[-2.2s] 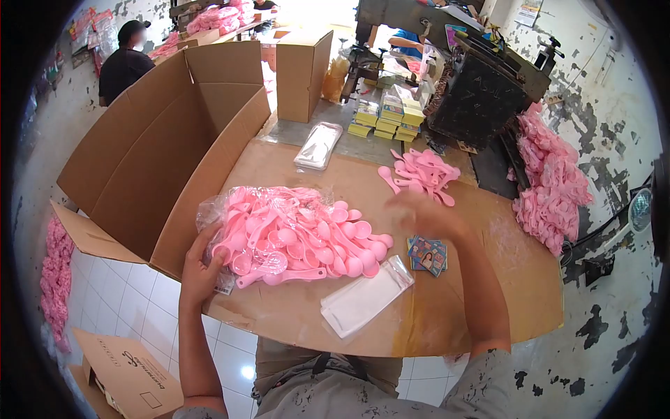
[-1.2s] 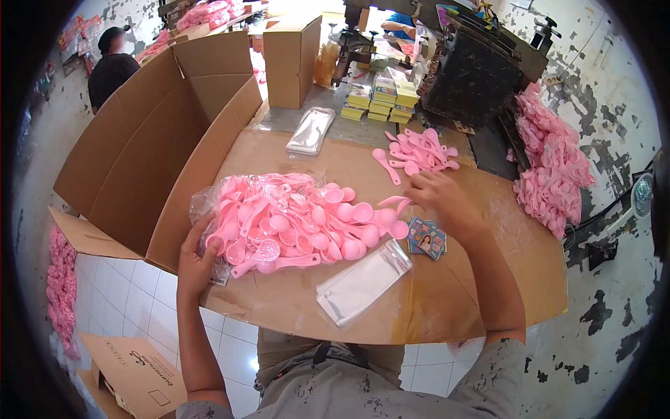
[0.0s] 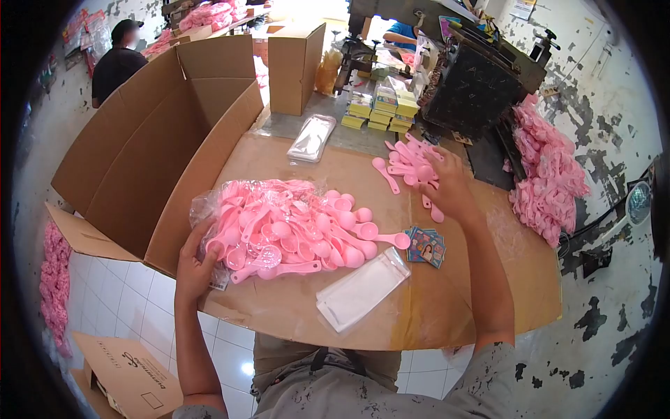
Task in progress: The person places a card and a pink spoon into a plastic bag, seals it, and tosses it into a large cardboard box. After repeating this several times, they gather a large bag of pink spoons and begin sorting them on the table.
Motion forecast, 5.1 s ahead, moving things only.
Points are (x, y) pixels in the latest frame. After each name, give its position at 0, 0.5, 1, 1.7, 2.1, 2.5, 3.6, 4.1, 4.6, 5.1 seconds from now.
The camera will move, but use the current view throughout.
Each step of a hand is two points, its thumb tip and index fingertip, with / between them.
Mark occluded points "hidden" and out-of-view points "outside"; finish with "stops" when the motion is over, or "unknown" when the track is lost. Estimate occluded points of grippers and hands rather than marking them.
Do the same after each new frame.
pink plastic spoon: (390, 239) (387, 235) (424, 173) hidden hidden hidden hidden hidden hidden hidden
pink plastic spoon: hidden hidden hidden (356, 212) (369, 216) (377, 213) hidden hidden hidden hidden
pink plastic spoon: hidden hidden hidden hidden hidden hidden (357, 202) (404, 171) hidden hidden
pink plastic spoon: hidden hidden hidden hidden hidden hidden (353, 221) (353, 221) (351, 224) (371, 203)
right hand: (419, 176)/(423, 152) (405, 231)/(395, 220) (429, 185)/(430, 168) (373, 223)/(363, 207) (389, 222)/(380, 207) (387, 230)/(383, 210) (368, 218)/(362, 201) (409, 178)/(416, 177) (357, 233)/(349, 215) (381, 210)/(367, 201)

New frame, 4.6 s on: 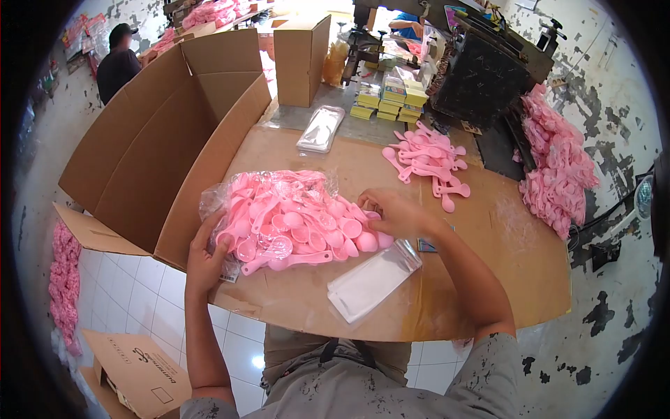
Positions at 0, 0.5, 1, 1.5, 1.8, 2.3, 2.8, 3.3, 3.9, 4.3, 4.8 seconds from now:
pink plastic spoon: (362, 214) (382, 193) hidden hidden hidden hidden hidden hidden hidden hidden hidden
pink plastic spoon: hidden hidden hidden (368, 227) (384, 194) hidden hidden hidden hidden hidden hidden
pink plastic spoon: hidden hidden hidden hidden (364, 241) (365, 241) (436, 164) hidden hidden hidden hidden
pink plastic spoon: hidden hidden hidden hidden hidden hidden (345, 184) (359, 191) hidden hidden hidden
right hand: (368, 223)/(360, 205) (392, 199)/(378, 190) (387, 231)/(378, 217) (386, 205)/(384, 202) (383, 200)/(396, 198) (365, 243)/(355, 216) (438, 169)/(437, 151) (370, 202)/(369, 190) (423, 179)/(430, 164) (340, 238)/(333, 210) (351, 234)/(341, 214)

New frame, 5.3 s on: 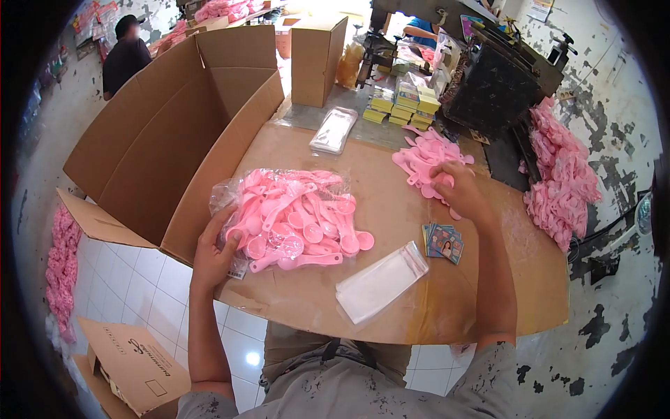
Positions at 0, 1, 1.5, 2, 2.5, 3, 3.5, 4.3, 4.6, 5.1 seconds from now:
pink plastic spoon: hidden hidden (352, 233) (354, 233) (376, 222) (425, 185) hidden hidden hidden hidden
pink plastic spoon: hidden hidden hidden hidden (369, 220) (369, 220) (406, 202) hidden hidden hidden
pink plastic spoon: hidden hidden hidden hidden hidden (350, 211) (350, 211) (386, 214) hidden hidden
right hand: (432, 185)/(432, 174) (357, 210)/(355, 197) (377, 238)/(369, 228) (372, 255)/(361, 246) (391, 250)/(391, 239) (425, 202)/(423, 190) (426, 216)/(422, 205) (409, 220)/(404, 212) (390, 244)/(388, 236) (408, 198)/(407, 179)

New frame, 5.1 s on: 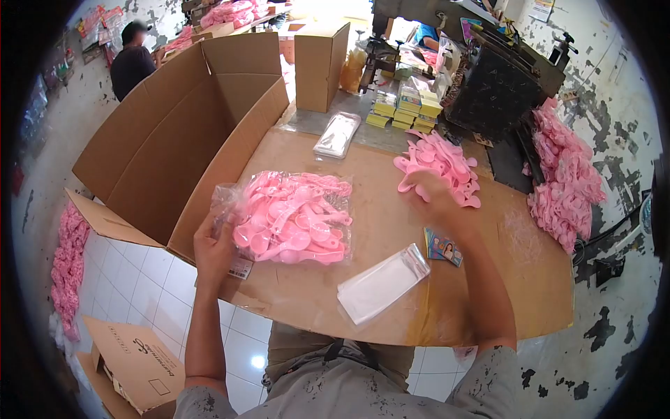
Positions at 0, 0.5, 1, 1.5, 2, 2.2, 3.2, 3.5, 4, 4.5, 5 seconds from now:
pink plastic spoon: hidden hidden hidden hidden (372, 194) (404, 179) hidden hidden hidden hidden hidden
pink plastic spoon: hidden hidden hidden hidden hidden hidden hidden hidden hidden (350, 219) (410, 186)
left hand: (231, 217)/(233, 208) (214, 209)/(215, 197) (228, 221)/(227, 209) (230, 221)/(228, 210) stops
right hand: (409, 200)/(408, 182) (370, 227)/(363, 193) (396, 189)/(392, 183) (381, 195)/(368, 181) (371, 207)/(368, 201) (406, 188)/(407, 177) (397, 205)/(392, 191) (372, 223)/(369, 211) (407, 196)/(401, 173) (354, 227)/(358, 226) (400, 188)/(406, 176)

